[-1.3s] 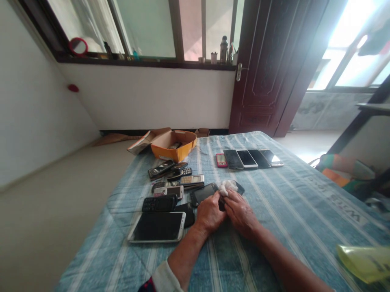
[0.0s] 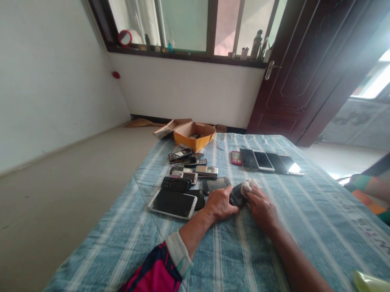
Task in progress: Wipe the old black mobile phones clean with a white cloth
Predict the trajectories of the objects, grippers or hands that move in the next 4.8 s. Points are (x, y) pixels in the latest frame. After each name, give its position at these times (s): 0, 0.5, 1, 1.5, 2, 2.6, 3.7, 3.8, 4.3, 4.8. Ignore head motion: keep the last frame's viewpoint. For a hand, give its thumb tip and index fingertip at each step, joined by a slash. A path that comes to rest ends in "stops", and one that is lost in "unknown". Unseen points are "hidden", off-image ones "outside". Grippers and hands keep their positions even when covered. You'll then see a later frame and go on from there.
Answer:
right hand: (251, 198)/(241, 192) (250, 199)/(245, 188) (249, 197)/(245, 195) (243, 201)/(235, 196) (240, 203)/(232, 196) (239, 203)/(231, 197) (241, 197)/(233, 192) (244, 193)/(237, 187) (241, 199)/(233, 194) (250, 193)/(242, 188)

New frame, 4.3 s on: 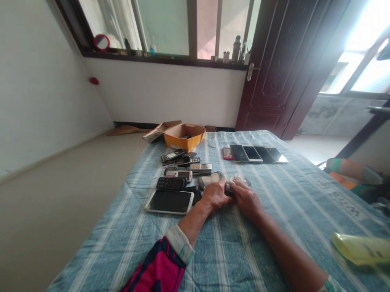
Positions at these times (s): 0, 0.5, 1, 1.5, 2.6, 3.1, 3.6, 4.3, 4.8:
white cloth: (238, 180) (244, 178) (243, 179) (244, 179) (244, 177) (242, 177) (241, 178) (246, 179) (246, 177)
right hand: (235, 190)/(227, 187) (242, 184)/(235, 180) (243, 186)/(235, 182) (245, 185)/(237, 181) (242, 184)/(234, 179) (239, 183)/(231, 179) (239, 186)/(231, 181) (245, 185)/(236, 181) (246, 183)/(237, 178)

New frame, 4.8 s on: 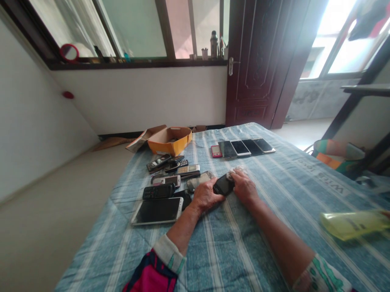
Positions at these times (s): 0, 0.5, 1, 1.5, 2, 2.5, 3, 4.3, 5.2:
white cloth: (236, 174) (232, 175) (227, 180) (231, 181) (238, 178) (232, 175) (232, 178) (228, 177) (227, 178)
right hand: (236, 180)/(227, 177) (233, 183)/(225, 180) (226, 193)/(218, 192) (229, 194)/(225, 197) (238, 186)/(232, 187) (229, 183)/(222, 181) (232, 189)/(222, 186) (225, 190)/(217, 188) (226, 195)/(217, 189)

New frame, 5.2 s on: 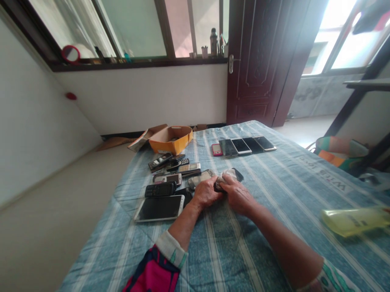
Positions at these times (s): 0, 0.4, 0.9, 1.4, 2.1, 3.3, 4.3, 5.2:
black mobile phone: (229, 179) (229, 178) (225, 186) (225, 187) (226, 186) stops
white cloth: (228, 176) (228, 180) (226, 182) (232, 177) (236, 175) (239, 172) (233, 180) (227, 181)
right hand: (227, 192)/(218, 187) (226, 191)/(224, 192) (232, 187)/(227, 188) (234, 181)/(231, 181) (237, 181)/(234, 184) (241, 177)/(237, 177) (235, 188)/(233, 190) (228, 189)/(224, 187)

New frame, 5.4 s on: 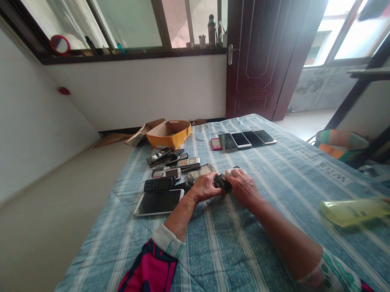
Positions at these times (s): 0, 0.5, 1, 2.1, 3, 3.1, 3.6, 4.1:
white cloth: (231, 172) (229, 169) (230, 166) (231, 171) (239, 172) (237, 172) stops
left hand: (223, 192)/(220, 182) (224, 192)/(219, 184) (223, 192)/(219, 183) (222, 191)/(217, 185) (221, 196)/(220, 184) (222, 195)/(220, 184) (223, 196)/(220, 184) (229, 197)/(220, 186)
right hand: (231, 181)/(226, 179) (230, 176)/(226, 176) (230, 174)/(225, 174) (226, 189)/(218, 183) (239, 186)/(229, 176) (235, 190)/(224, 181) stops

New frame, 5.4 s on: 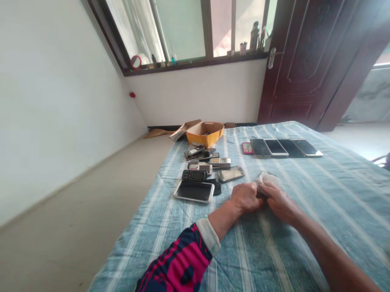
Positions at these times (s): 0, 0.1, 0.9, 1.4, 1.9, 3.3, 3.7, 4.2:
left hand: (266, 201)/(256, 193) (266, 201)/(256, 192) (272, 206)/(269, 206) (276, 201)/(276, 201) (258, 187)/(260, 190) (262, 195)/(259, 189) (265, 199)/(259, 190) (265, 199)/(258, 189)

